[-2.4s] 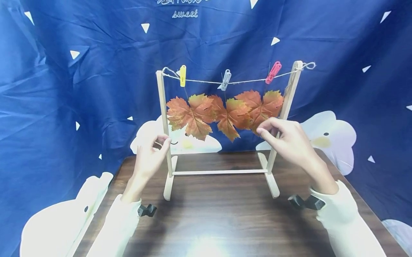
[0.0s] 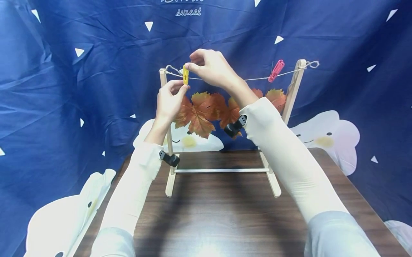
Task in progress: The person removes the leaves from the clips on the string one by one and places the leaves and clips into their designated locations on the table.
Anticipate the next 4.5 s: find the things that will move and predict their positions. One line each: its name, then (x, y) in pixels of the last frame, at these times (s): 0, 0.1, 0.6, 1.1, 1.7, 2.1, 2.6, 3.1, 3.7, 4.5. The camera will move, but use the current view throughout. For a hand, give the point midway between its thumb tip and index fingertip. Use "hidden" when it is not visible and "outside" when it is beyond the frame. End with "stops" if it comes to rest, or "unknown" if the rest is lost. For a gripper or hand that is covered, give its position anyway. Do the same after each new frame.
orange maple leaf: (196, 113) (196, 113) (196, 113) (195, 115) (195, 115) (195, 116) (194, 116) (192, 119) (189, 125) (192, 133)
yellow clothespin: (186, 75) (185, 76) (186, 76) (186, 76) (186, 71) (187, 63) (188, 61) (190, 63) (196, 75) (223, 100)
left hand: (192, 84) (193, 86) (194, 87) (194, 87) (194, 87) (193, 87) (192, 87) (189, 89) (185, 92) (175, 114)
right hand: (192, 62) (191, 63) (189, 65) (189, 66) (190, 59) (192, 52) (195, 47) (196, 51) (201, 63) (230, 89)

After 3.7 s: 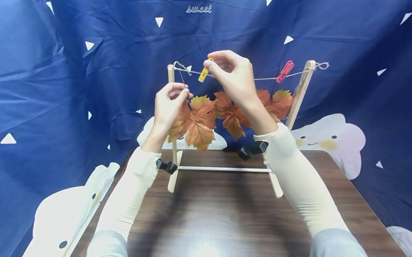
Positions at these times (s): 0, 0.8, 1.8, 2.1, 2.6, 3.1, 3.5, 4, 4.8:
orange maple leaf: (195, 122) (198, 130) (198, 149) (199, 156) (198, 164) (199, 170) (202, 178) (205, 191) (207, 195)
yellow clothespin: (205, 72) (227, 99) (253, 127) (257, 135) (264, 150) (268, 168) (267, 177) (264, 187) (262, 192)
left hand: (193, 89) (182, 111) (178, 134) (179, 141) (178, 153) (179, 161) (182, 172) (185, 186) (184, 198)
right hand: (211, 60) (238, 87) (261, 117) (265, 126) (271, 142) (276, 159) (274, 170) (268, 179) (266, 185)

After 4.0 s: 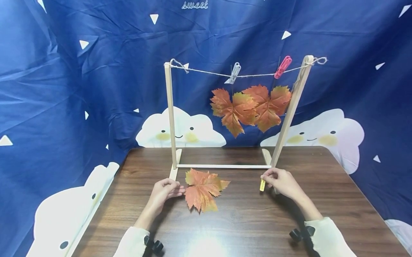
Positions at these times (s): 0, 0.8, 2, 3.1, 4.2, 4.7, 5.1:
left hand: (184, 185) (183, 197) (185, 179) (197, 137) (218, 100) (228, 88) (232, 82)
right hand: (267, 176) (265, 182) (267, 166) (257, 132) (249, 84) (249, 63) (244, 59)

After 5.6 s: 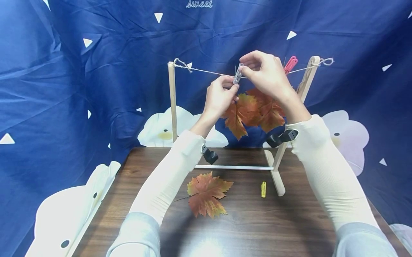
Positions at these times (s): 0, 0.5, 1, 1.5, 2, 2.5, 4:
orange maple leaf: (238, 112) (239, 112) (238, 112) (238, 115) (236, 119) (235, 118) (229, 117)
pale gray-blue clothespin: (238, 74) (238, 75) (238, 74) (239, 72) (242, 66) (243, 62) (247, 73)
left hand: (242, 83) (242, 85) (242, 87) (242, 86) (241, 86) (241, 86) (227, 86)
right hand: (245, 64) (243, 66) (245, 64) (247, 61) (250, 56) (251, 53) (256, 65)

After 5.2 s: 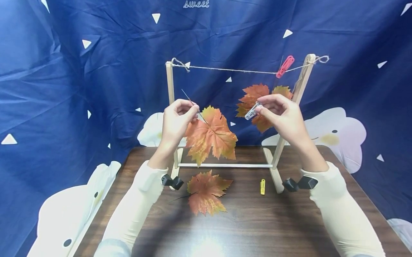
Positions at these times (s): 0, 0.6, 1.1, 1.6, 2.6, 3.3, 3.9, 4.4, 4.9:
orange maple leaf: (210, 135) (209, 146) (205, 154) (206, 161) (208, 178) (211, 182) (210, 188) stops
pale gray-blue clothespin: (252, 111) (256, 130) (256, 143) (255, 152) (254, 163) (254, 167) (253, 170) stops
left hand: (201, 108) (197, 120) (192, 130) (192, 139) (192, 157) (191, 173) (190, 184) (188, 190) (188, 193)
right hand: (262, 105) (265, 125) (263, 138) (261, 147) (260, 161) (260, 165) (259, 168) (260, 169) (260, 171)

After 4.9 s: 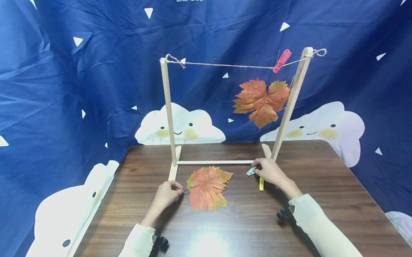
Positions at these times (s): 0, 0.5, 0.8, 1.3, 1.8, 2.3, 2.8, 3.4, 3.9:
left hand: (187, 191) (186, 188) (184, 182) (189, 161) (201, 144) (216, 128) (233, 110) (249, 92) (260, 82)
right hand: (258, 168) (260, 167) (261, 161) (263, 147) (264, 130) (266, 115) (280, 87) (294, 64) (296, 51)

